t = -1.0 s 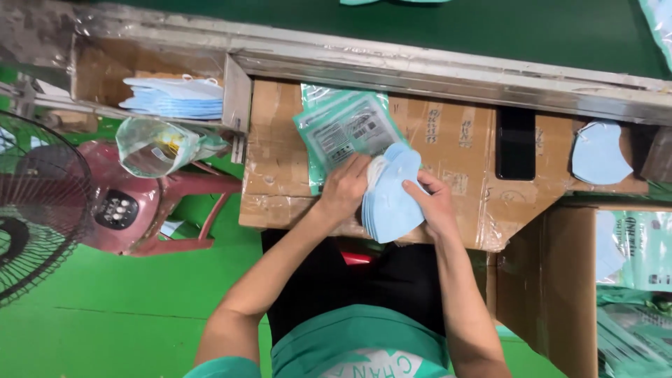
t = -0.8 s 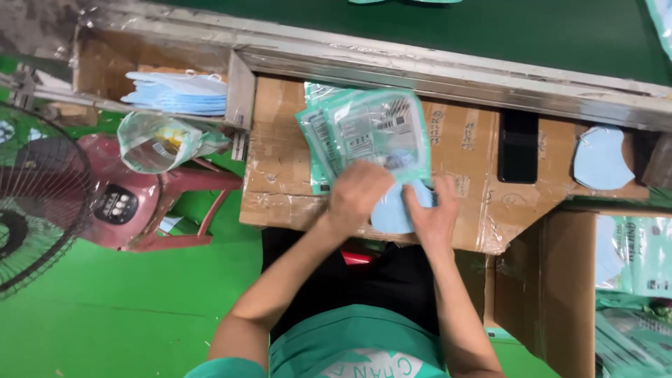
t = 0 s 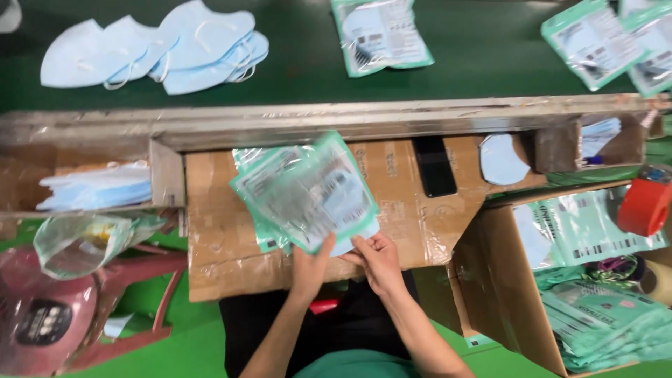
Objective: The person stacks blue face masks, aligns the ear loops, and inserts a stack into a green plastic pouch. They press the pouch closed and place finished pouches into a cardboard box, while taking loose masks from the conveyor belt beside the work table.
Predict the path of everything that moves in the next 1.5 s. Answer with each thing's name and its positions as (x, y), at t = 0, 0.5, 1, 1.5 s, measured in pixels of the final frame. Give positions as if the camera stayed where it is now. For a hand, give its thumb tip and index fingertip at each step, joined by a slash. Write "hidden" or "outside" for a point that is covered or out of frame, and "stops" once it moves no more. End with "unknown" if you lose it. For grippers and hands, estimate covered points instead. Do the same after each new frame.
stack of blue face masks: (344, 215) (345, 233) (345, 255) hidden
green plastic pouch: (318, 194) (346, 235) (342, 254) (332, 269)
left hand: (331, 236)/(325, 224) (344, 246)/(341, 223) (308, 249)/(307, 235) (310, 251)/(310, 245)
right hand: (356, 238)/(348, 230) (359, 244)/(367, 222) (379, 230)/(376, 225) (371, 255)/(376, 238)

